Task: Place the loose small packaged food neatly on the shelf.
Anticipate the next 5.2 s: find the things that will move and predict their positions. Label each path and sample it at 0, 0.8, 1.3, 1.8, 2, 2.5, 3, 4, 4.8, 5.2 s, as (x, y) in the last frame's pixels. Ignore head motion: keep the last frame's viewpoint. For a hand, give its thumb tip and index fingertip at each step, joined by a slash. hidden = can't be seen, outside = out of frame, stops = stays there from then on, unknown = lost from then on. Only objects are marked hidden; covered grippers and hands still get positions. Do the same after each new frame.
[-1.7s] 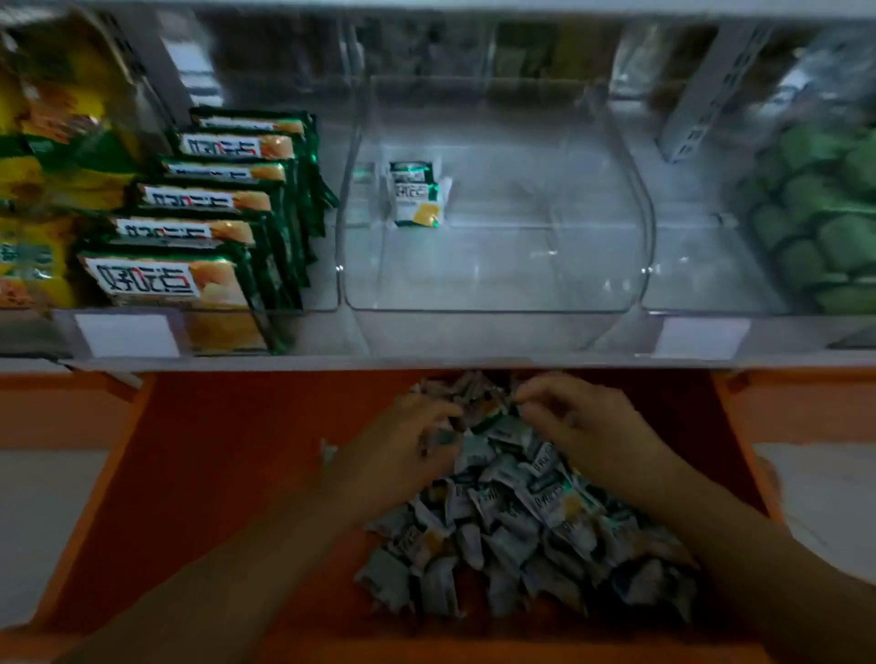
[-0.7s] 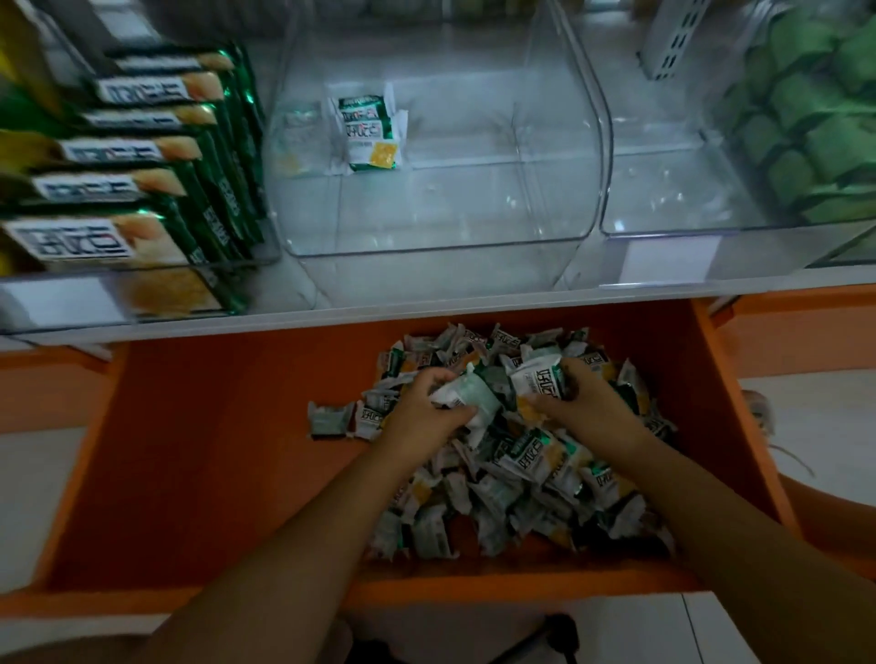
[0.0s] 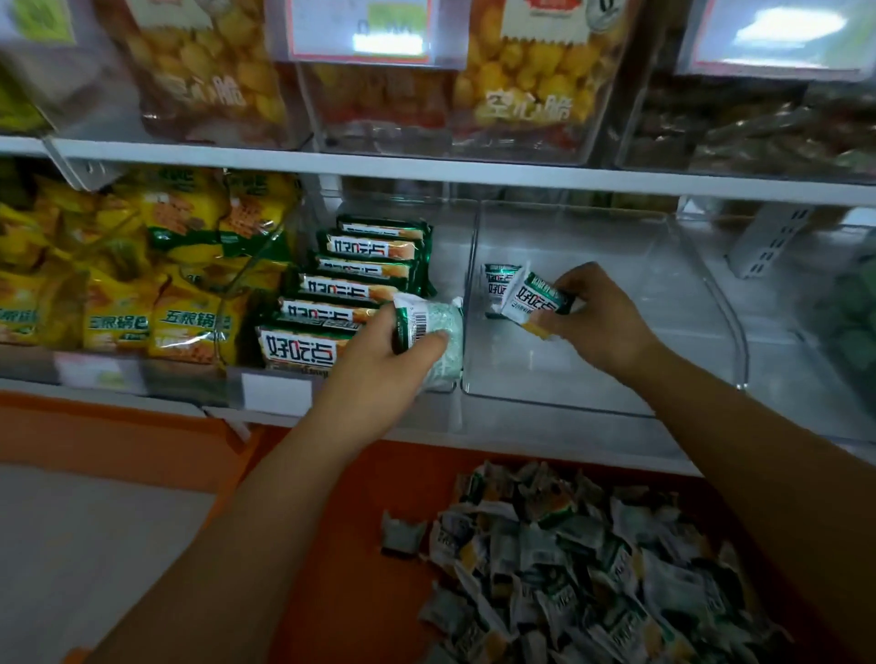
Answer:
small green-white cracker packet: (531, 300) (501, 306) stops
small green-white cracker packet: (428, 337) (412, 312) (432, 327) (478, 328) (499, 316) (502, 328) (501, 320) stops
small green-white cracker packet: hidden hidden hidden hidden hidden hidden hidden (630, 565) (525, 315) (502, 341)
small green-white cracker packet: hidden hidden hidden hidden hidden hidden hidden (561, 557) (433, 359) (413, 347)
left hand: (445, 323)/(439, 320) (435, 295)/(404, 298) (438, 309)/(431, 281) (454, 323)/(457, 295) (471, 330)/(462, 289) (479, 369)/(463, 303) (545, 478)/(545, 432) (565, 554)/(549, 532) (449, 355)/(418, 326) (417, 343)/(392, 307)
right hand: (532, 313)/(557, 290) (503, 308)/(523, 274) (437, 390)/(442, 299) (492, 326)/(478, 306) (504, 319)/(502, 299) (506, 325)/(522, 305) (607, 428)/(617, 410) (613, 556)/(626, 535) (524, 327)/(548, 301) (498, 350)/(519, 322)

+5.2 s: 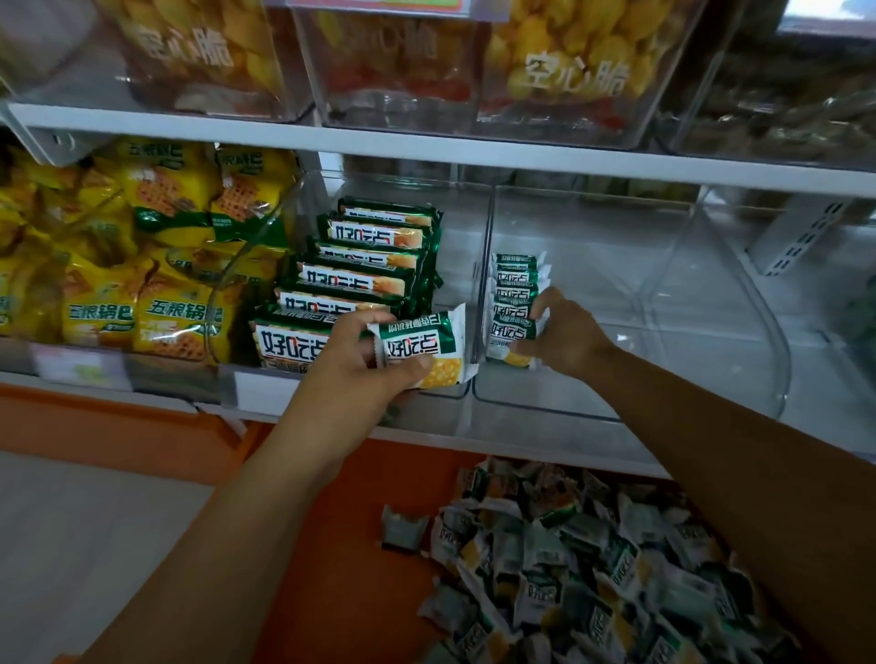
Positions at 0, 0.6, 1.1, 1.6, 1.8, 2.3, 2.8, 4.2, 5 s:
small green-white cracker packet: (423, 349) (532, 331) (510, 361) stops
small green-white cracker packet: hidden hidden hidden hidden hidden (579, 540) (596, 546) (576, 475) (560, 336)
small green-white cracker packet: hidden hidden hidden hidden hidden (542, 542) (548, 546) (535, 427) (411, 345)
left hand: (429, 345)/(401, 304) (494, 368)/(470, 306) (484, 381)/(475, 313) (542, 493)/(541, 457) (554, 560)/(551, 518) (552, 555)/(522, 517) (552, 555)/(524, 519) (556, 442)/(531, 393) (417, 346)/(399, 315)
right hand: (510, 348)/(533, 319) (538, 332)/(548, 306) (512, 366)/(530, 338) (643, 422)/(646, 414) (651, 546)/(640, 520) (584, 562)/(590, 512) (607, 560)/(606, 528) (594, 392)/(590, 388) (567, 351)/(586, 326)

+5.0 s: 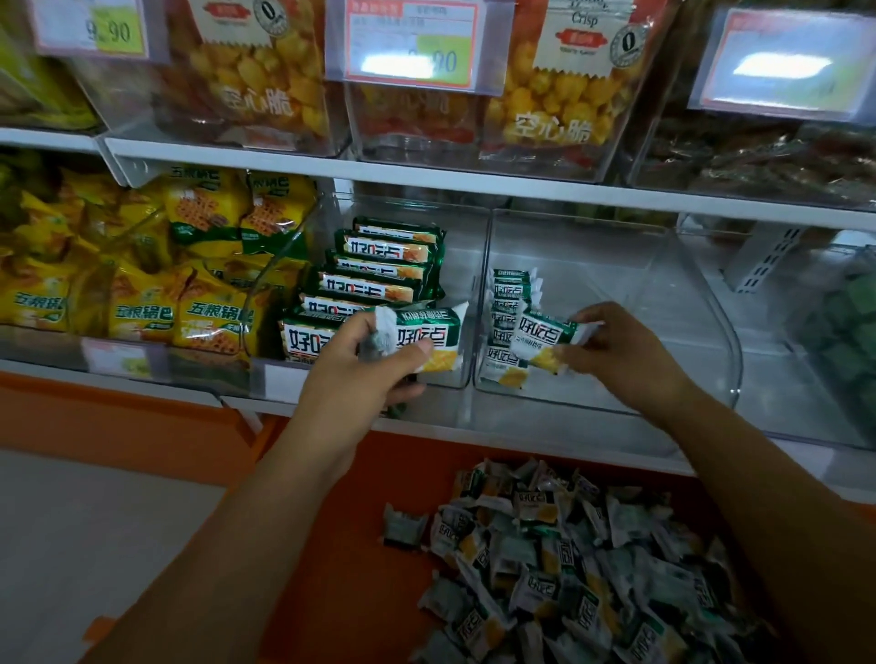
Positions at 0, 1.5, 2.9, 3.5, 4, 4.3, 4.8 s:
small green-white cracker packet: (547, 338) (502, 386) (509, 410) stops
small green-white cracker packet: (422, 338) (428, 357) (521, 364) (549, 362) (512, 382) (513, 383) (506, 376)
left hand: (427, 337)/(411, 314) (435, 358)/(403, 291) (503, 367)/(489, 318) (480, 390)/(466, 330) (477, 390)/(471, 334) stops
right hand: (553, 349)/(569, 328) (513, 396)/(520, 374) (520, 378)/(514, 351) (555, 369)/(545, 343) (514, 396)/(510, 370) (524, 393)/(507, 363) (505, 394)/(509, 367)

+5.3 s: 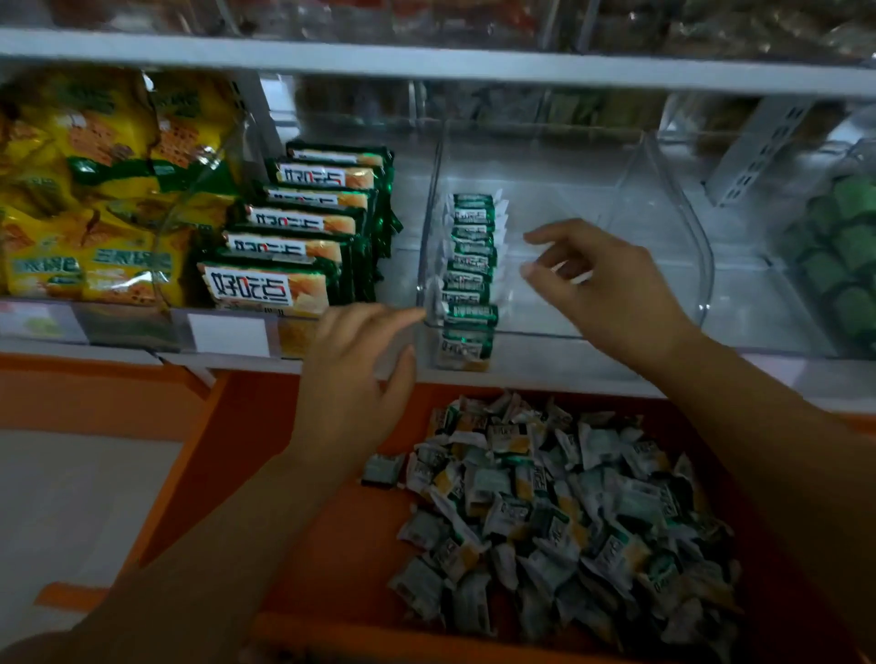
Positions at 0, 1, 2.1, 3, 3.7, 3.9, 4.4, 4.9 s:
small green-white cracker packet: hidden (563, 515) (551, 222) hidden (525, 203) stops
small green-white cracker packet: hidden (516, 515) (393, 253) (423, 220) (529, 234) (525, 230) stops
left hand: (410, 341)/(415, 306) (519, 517)/(506, 507) (397, 225)/(352, 200) (425, 201)/(395, 181) (439, 270)/(426, 208) (440, 273)/(428, 208) (444, 298)/(439, 258) (475, 482)/(472, 458)
right hand: (522, 268)/(520, 245) (551, 522)/(572, 494) (549, 228)/(573, 211) (499, 151)/(499, 154) (535, 228)/(538, 213) (530, 238)/(537, 205) (561, 233)/(565, 196) (535, 449)/(533, 425)

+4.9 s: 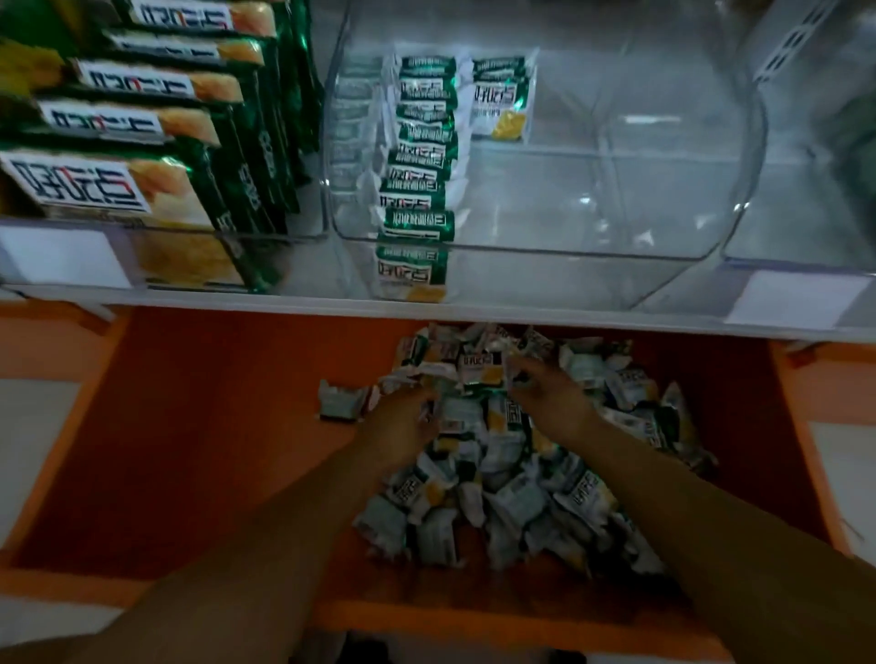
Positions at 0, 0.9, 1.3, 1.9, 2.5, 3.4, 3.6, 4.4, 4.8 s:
small green-white cracker packet: (505, 412) (519, 399) (540, 344) (527, 106) (500, 134) (499, 116) stops
small green-white cracker packet: (461, 413) (447, 408) (428, 343) (251, 31) (281, 87) (502, 156) stops
left hand: (439, 424)/(438, 397) (451, 428)/(439, 385) (451, 376)/(437, 308) (276, 58)/outside (299, 127)/outside (343, 158)/(328, 61) (341, 153)/(313, 50) (440, 401)/(459, 359) (505, 431)/(499, 404)
right hand: (508, 386)/(508, 360) (521, 410)/(530, 387) (541, 357)/(550, 334) (539, 111)/(563, 99) (503, 123)/(550, 95) (518, 175)/(540, 135) (509, 169)/(543, 90) (560, 369)/(541, 355) (559, 428)/(572, 383)

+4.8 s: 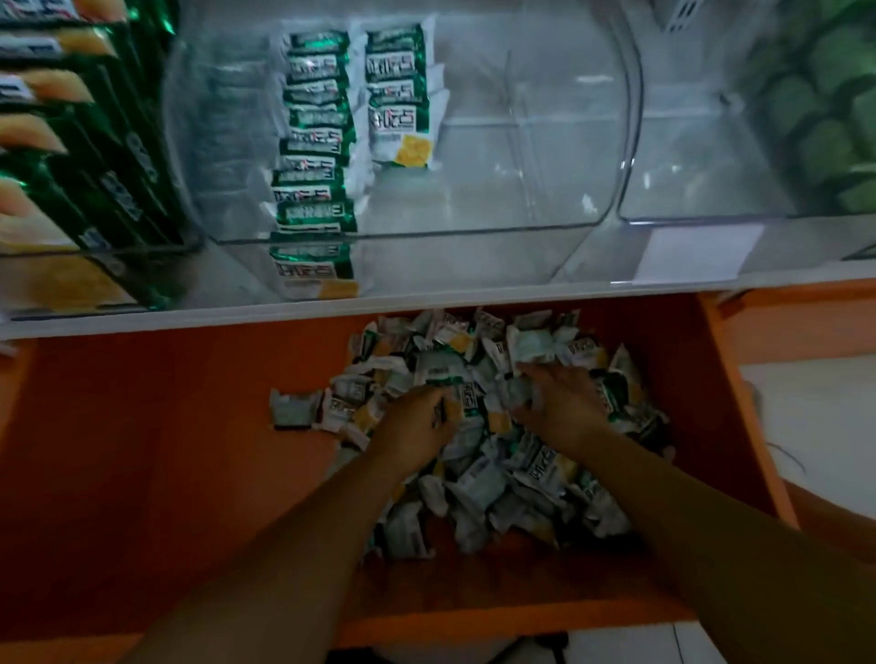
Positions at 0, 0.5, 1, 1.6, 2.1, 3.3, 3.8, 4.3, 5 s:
small green-white cracker packet: hidden hidden (500, 393) (448, 429) (410, 327) (408, 161) (398, 158) (367, 121) (367, 121)
small green-white cracker packet: hidden hidden hidden (376, 402) (271, 332) (132, 160) (136, 156) (175, 150) (400, 182)
small green-white cracker packet: hidden (464, 404) (425, 394) (300, 357) (148, 294) outside outside outside (97, 165)
left hand: (458, 415)/(452, 388) (472, 423)/(456, 386) (451, 407)/(408, 365) (371, 402)/(325, 320) (253, 332)/(195, 211) (37, 163)/outside (48, 134)/outside (11, 98)/outside (102, 152)/(29, 84)
right hand: (513, 404)/(522, 358) (516, 416)/(511, 365) (506, 401)/(506, 377) (386, 407)/(377, 354) (373, 303)/(405, 273) (424, 163)/(436, 122) (393, 139)/(419, 84) (216, 184)/(253, 189) (411, 159)/(421, 131)

